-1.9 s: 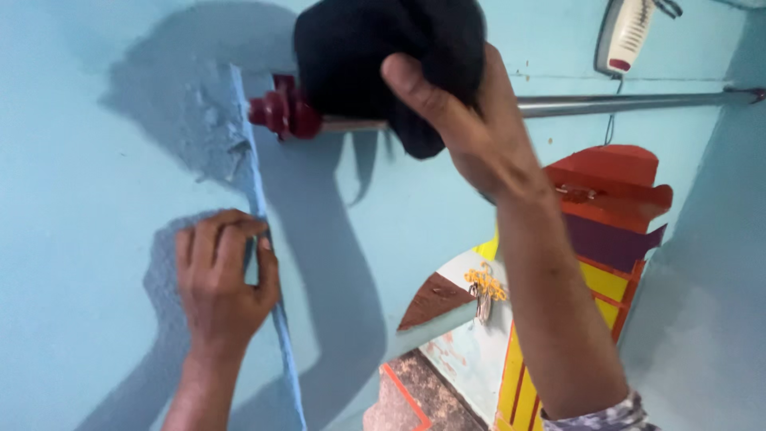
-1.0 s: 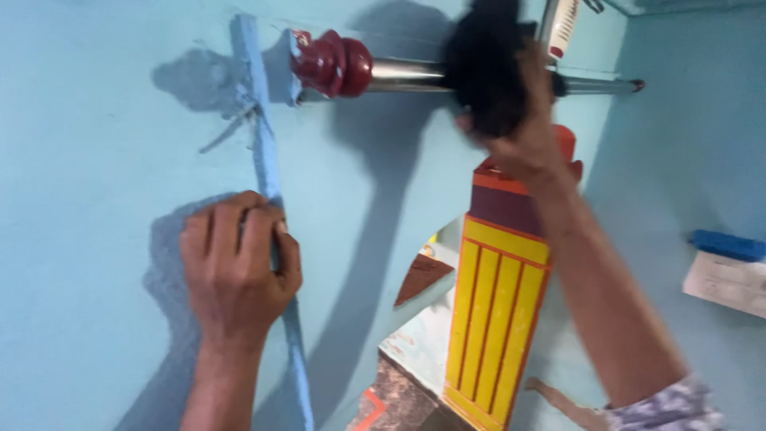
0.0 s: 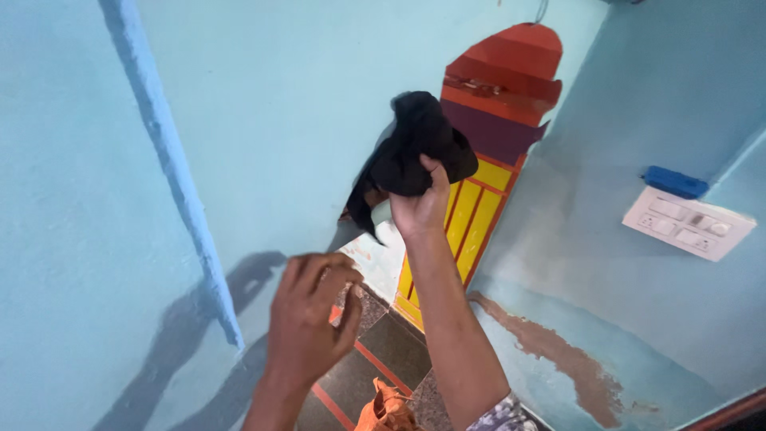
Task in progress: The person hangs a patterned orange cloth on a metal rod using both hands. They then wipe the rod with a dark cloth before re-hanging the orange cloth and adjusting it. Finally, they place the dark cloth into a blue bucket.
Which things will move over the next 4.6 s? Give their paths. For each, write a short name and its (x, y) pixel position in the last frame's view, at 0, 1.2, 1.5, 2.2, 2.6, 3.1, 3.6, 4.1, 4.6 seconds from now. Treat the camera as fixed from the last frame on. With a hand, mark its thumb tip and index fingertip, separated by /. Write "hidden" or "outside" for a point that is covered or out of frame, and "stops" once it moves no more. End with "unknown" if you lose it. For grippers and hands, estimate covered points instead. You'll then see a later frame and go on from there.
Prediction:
black cloth: (410, 150) (391, 201) stops
orange floral curtain: (387, 411) (387, 411) (387, 411) (387, 411) (418, 423) (425, 404) (504, 320) (626, 253) (701, 272)
left hand: (351, 292)/(351, 281) (416, 285)/(419, 279) (445, 322)/(444, 312) outside outside (430, 425)/(432, 417) (482, 282)/(490, 270) (540, 177)/(533, 146) (553, 181)/(557, 169)
right hand: (430, 162)/(423, 138) (409, 205)/(425, 198) (451, 308)/(457, 305) outside outside outside/(448, 410) (506, 294)/(504, 284) (649, 235)/(643, 222) (698, 238)/(713, 233)

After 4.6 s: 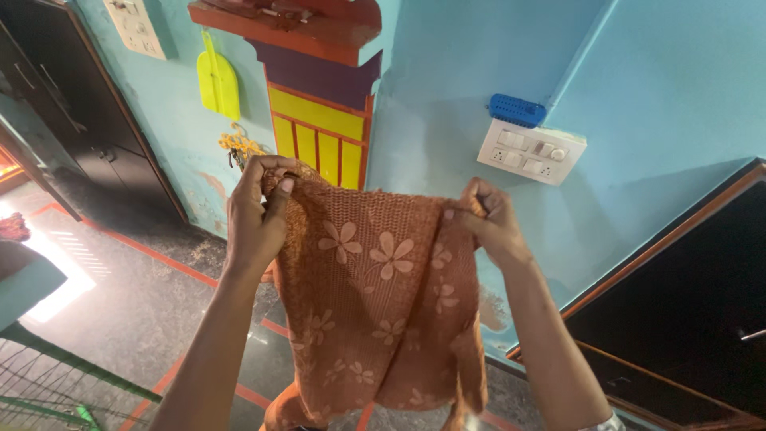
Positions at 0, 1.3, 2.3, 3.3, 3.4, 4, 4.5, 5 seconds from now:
orange floral curtain: (377, 299) (329, 225) (316, 296) (285, 291) (280, 292) (195, 254) (45, 134) (30, 169)
left hand: (291, 182)/(292, 168) (310, 275)/(312, 263) (332, 300)/(341, 287) (286, 245)/(282, 193) (288, 239)/(278, 203) (192, 138)/(193, 140) outside outside
right hand: (456, 214)/(464, 209) (424, 134)/(421, 130) (387, 195)/(376, 183) (314, 190)/(308, 202) (313, 184)/(309, 189) (226, 89)/outside unknown

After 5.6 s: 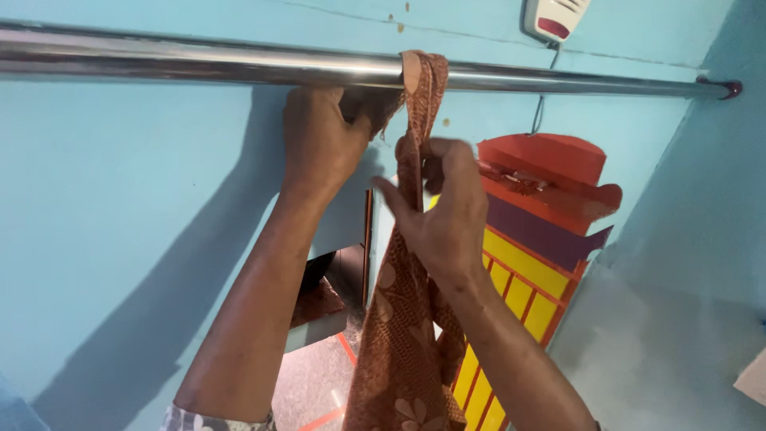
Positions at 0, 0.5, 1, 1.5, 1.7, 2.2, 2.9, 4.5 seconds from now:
orange floral curtain: (401, 305) (409, 285) (396, 288) (388, 293) (389, 297) (388, 306) (399, 270) (379, 270)
left hand: (371, 105)/(365, 91) (379, 125)/(379, 112) (386, 128)/(383, 120) (385, 137)/(386, 109) (385, 136)/(385, 112) (398, 132)/(370, 130) (346, 80)/(339, 89) (425, 110)/(413, 110)
right hand: (375, 179)/(420, 154) (422, 147)/(441, 136) (421, 130)/(419, 135) (410, 127)/(435, 100) (398, 131)/(402, 109) (384, 145)/(406, 128) (430, 215)/(429, 217) (430, 34)/(437, 18)

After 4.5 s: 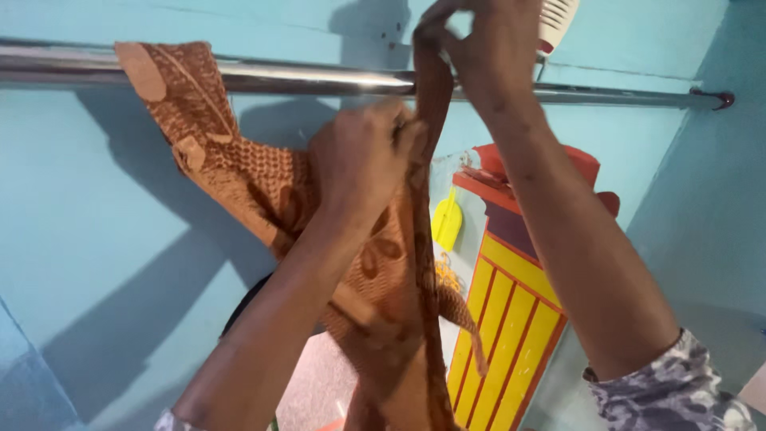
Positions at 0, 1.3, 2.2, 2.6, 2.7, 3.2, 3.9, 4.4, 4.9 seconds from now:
orange floral curtain: (377, 275) (355, 275) (296, 268) (295, 331) (298, 340) (414, 299) (503, 342) (522, 374) (452, 363)
left hand: (419, 121)/(407, 122) (386, 126)/(385, 100) (367, 253)/(384, 229) (305, 336)/(281, 301) (296, 341)/(271, 310) (372, 336)/(343, 302) (389, 320)/(384, 309) (477, 280)/(548, 270) (477, 255)/(502, 248)
right hand: (424, 50)/(430, 35) (398, 155)/(431, 142) (392, 258)/(399, 253) (343, 423)/(337, 390) (360, 406)/(353, 384) (572, 244)/(553, 240) (722, 324)/(725, 295) (728, 312)/(707, 293) (542, 321)/(537, 266)

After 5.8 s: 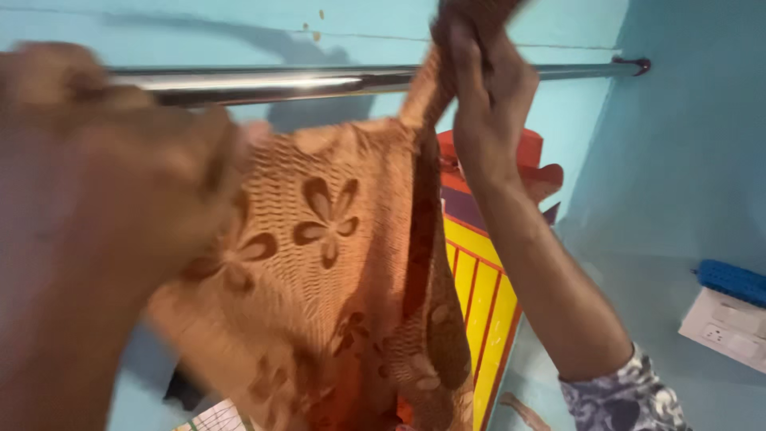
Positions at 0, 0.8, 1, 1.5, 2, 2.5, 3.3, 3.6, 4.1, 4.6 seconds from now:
orange floral curtain: (335, 275) (311, 292) (307, 297) (316, 291) (318, 291) (312, 291) (319, 295) (312, 293) (302, 293) (299, 291)
left hand: (262, 150)/(217, 142) (360, 105)/(356, 30) (352, 94)/(351, 59) (344, 109)/(341, 107) (348, 117)/(338, 106) (344, 123)/(341, 111) (332, 131)/(333, 118) (332, 124)/(335, 119) (318, 120)/(315, 116) (319, 134)/(322, 120)
right hand: (466, 35)/(456, 40) (355, 42)/(390, 16) (367, 32)/(394, 45) (333, 162)/(363, 152) (376, 110)/(380, 107) (372, 118)/(371, 116) (365, 168)/(386, 161) (362, 156)/(372, 157) (352, 144)/(348, 150) (350, 133)/(342, 141)

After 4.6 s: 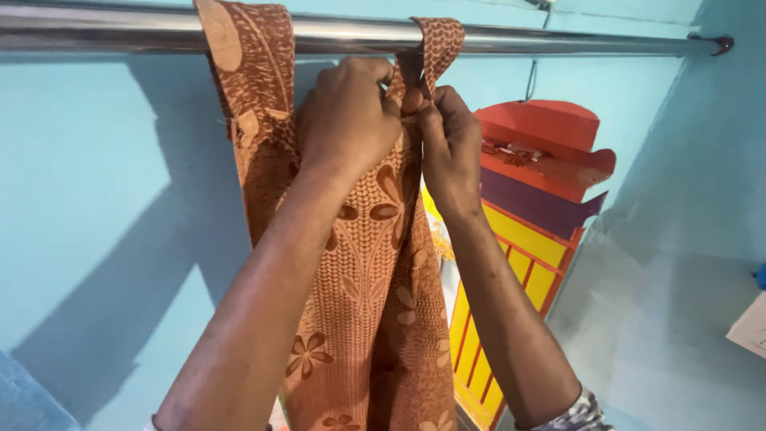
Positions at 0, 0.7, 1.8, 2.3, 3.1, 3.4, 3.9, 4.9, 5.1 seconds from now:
orange floral curtain: (359, 269) (360, 270) (310, 260) (282, 249) (310, 258) (312, 256) (324, 267) (305, 260) (312, 252)
left hand: (391, 104)/(396, 88) (395, 97)/(388, 88) (255, 105)/(263, 82) (426, 286)/(443, 276) (500, 237)/(492, 234) (493, 195)/(492, 203) (490, 191)/(481, 200) (503, 75)/outside (496, 63)/(496, 25)
right hand: (424, 104)/(414, 113) (408, 100)/(411, 89) (371, 140)/(404, 125) (418, 321)/(431, 312) (482, 332)/(521, 285) (440, 347)/(523, 265) (518, 280)/(521, 254) outside/(526, 6) outside/(541, 15)

